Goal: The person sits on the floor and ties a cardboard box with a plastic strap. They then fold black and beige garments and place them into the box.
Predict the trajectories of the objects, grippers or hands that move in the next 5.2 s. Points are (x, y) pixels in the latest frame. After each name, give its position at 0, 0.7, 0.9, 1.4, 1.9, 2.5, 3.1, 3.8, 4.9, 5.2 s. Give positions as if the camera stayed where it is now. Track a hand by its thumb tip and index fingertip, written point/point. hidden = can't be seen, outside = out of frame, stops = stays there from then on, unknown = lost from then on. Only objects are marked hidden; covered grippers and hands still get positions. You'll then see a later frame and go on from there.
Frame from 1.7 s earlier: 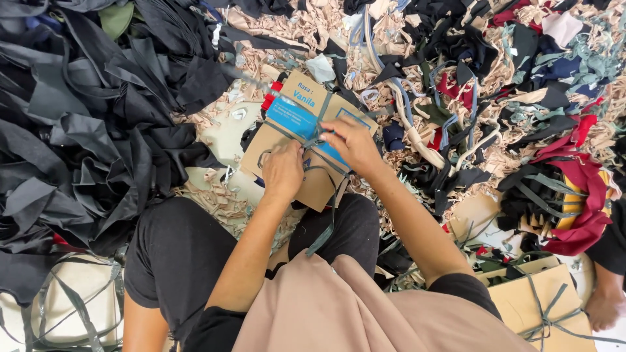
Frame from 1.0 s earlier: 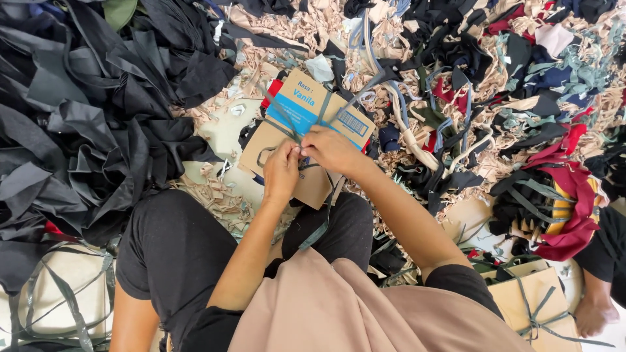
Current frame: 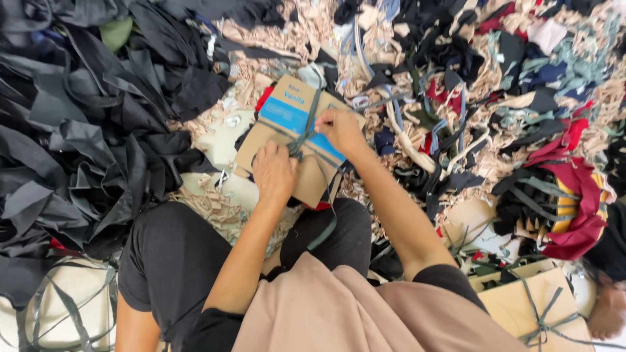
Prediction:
tied cardboard bundle with blue Vanila label: (298, 140) (299, 144) (299, 146) (307, 154) (300, 165) (297, 166) (402, 221) outside outside outside
left hand: (289, 161)/(284, 161) (238, 194)/(240, 194) (229, 210)/(233, 209) (221, 203)/(228, 199) (255, 214)/(256, 207) (259, 204)/(244, 195) (326, 240)/(300, 201) (386, 297)/(388, 263) outside outside
right hand: (313, 128)/(314, 123) (285, 231)/(300, 227) (298, 147)/(290, 140) (305, 154)/(307, 145) (289, 159)/(290, 150) (287, 165)/(295, 151) (385, 236)/(382, 244) outside outside outside

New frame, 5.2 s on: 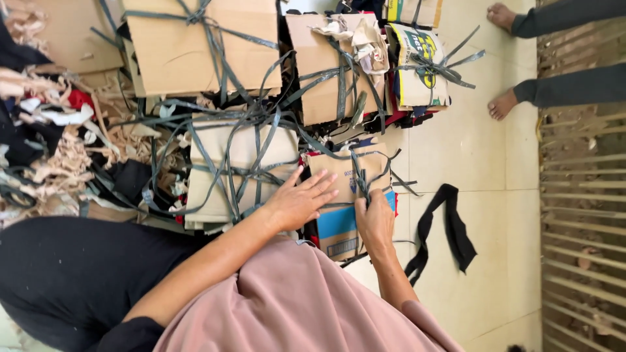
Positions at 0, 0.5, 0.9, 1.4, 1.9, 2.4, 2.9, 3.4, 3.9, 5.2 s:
tied cardboard bundle with blue Vanila label: (352, 200) (357, 191) (344, 203) (335, 178) stops
black-handled scissors: (14, 186) hidden hidden hidden outside outside outside (84, 206) hidden hidden
left hand: (317, 215)/(335, 193) (315, 212)/(320, 191) (197, 206)/(211, 187) (36, 325)/(43, 307) (30, 306)/(32, 292) outside outside (18, 267)/(16, 250) (64, 212)/(62, 197) (83, 200)/(94, 181)
right hand: (363, 199)/(366, 204) (353, 188)/(359, 190) (346, 166)/(352, 158) (58, 227)/(16, 223) outside outside (4, 293)/outside (98, 194)/(101, 191) (120, 82)/(125, 68) (102, 211)/(82, 203)

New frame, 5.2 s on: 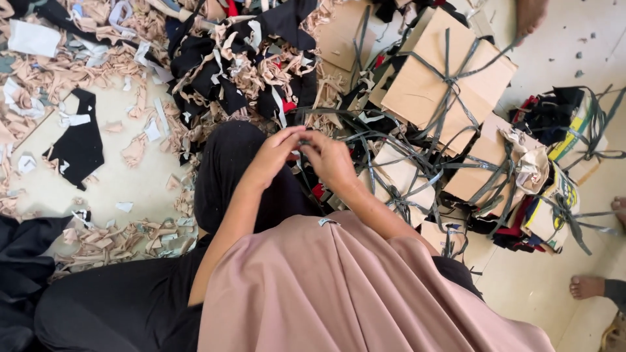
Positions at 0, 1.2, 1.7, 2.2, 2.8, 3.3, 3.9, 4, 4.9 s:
long grey plastic strap: (305, 140) outside (36, 212) (71, 193) outside (107, 172) (125, 178) (141, 171) (111, 180)
left hand: (297, 134)/(306, 127) outside outside (74, 214)/(74, 192) outside (48, 224)/(67, 222) (73, 206)/(75, 199) (79, 204)/(75, 199) (240, 152)/(239, 139)
right hand: (300, 149)/(296, 136) outside (122, 179)/(131, 175) (83, 199)/(68, 207) (38, 52)/(103, 39) (198, 63)/(201, 58) (227, 57)/(222, 52) (215, 60)/(207, 56) (266, 148)/(260, 142)

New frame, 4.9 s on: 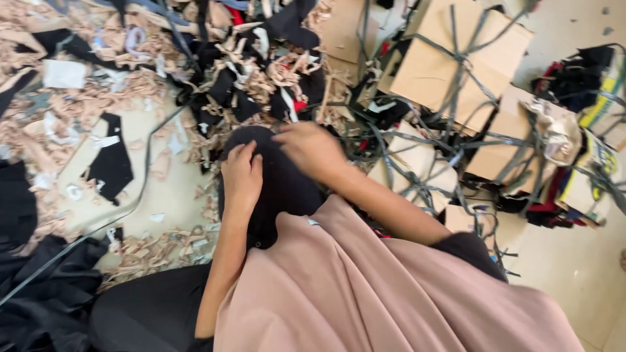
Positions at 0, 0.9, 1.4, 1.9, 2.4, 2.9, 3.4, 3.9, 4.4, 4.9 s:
long grey plastic strap: hidden (228, 168) (201, 186) (100, 277) (69, 219) (160, 141) (138, 162) (135, 159) (137, 147) (112, 155)
left hand: (258, 153)/(255, 141) (235, 175)/(237, 164) (54, 330)/(25, 324) outside/(37, 333) outside (188, 252)/(191, 245) (187, 212)/(190, 211) (175, 187)/(185, 186) (172, 177)/(175, 181) (180, 181)/(185, 186)
right hand: (282, 146)/(276, 140) (242, 185)/(243, 181) (255, 144)/(254, 148) (136, 229)/(140, 224) (251, 13)/(241, 11) outside (191, 185)/(199, 182) (179, 183)/(193, 178) (198, 192)/(206, 188) (123, 170)/(133, 154)

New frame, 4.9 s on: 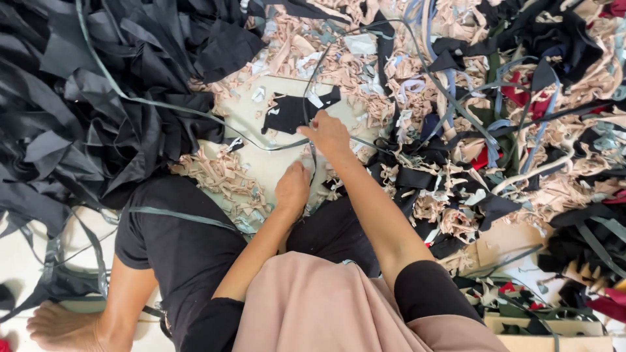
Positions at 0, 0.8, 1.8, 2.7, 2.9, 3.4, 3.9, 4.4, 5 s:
long grey plastic strap: (289, 146) (289, 146) (289, 146) (289, 146) (289, 146) (289, 146) (289, 146) (276, 136) (286, 157)
long grey plastic strap: (306, 110) (310, 143) (311, 134) (307, 119) (302, 125) (283, 137) (296, 141) (305, 130) (304, 137)
left hand: (306, 170)/(302, 174) (296, 193)/(299, 194) (300, 196)/(302, 177) (275, 180)/(272, 159) (284, 171)/(280, 149) (286, 179)/(279, 157) (300, 176)/(291, 156) (304, 184)/(294, 164) (294, 209)/(292, 181)
right hand: (300, 128)/(315, 127) (305, 179)/(323, 180) (305, 169)/(317, 179) (295, 145)/(303, 144) (298, 168)/(307, 171) (295, 178)/(301, 184) (292, 219)/(298, 221) (265, 132)/(269, 129) (306, 120)/(313, 117)

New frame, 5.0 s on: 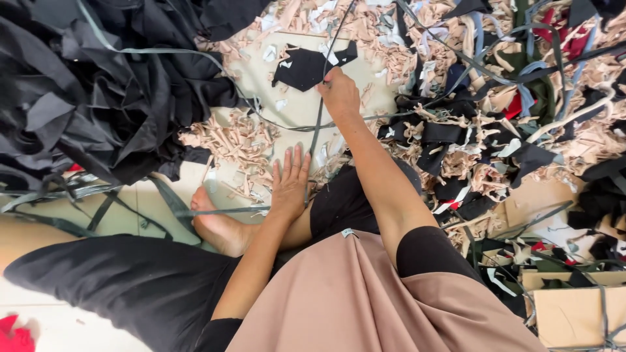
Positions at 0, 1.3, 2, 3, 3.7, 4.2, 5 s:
long grey plastic strap: (301, 128) (298, 138) (302, 145) (302, 145) (310, 122) (293, 124) (296, 132)
long grey plastic strap: (321, 103) (302, 103) (331, 100) (318, 108) (318, 108) (324, 132) (300, 160)
left hand: (313, 183)/(308, 153) (285, 195)/(288, 179) (298, 187)/(292, 177) (129, 234)/(144, 201) (282, 194)/(273, 175) (282, 199)/(280, 180) (280, 221)/(277, 205)
right hand: (320, 86)/(328, 82) (293, 127)/(322, 131) (329, 124)/(335, 132) (337, 127)/(347, 137) (323, 127)/(332, 123) (243, 117)/(245, 112) (307, 197)/(316, 174)

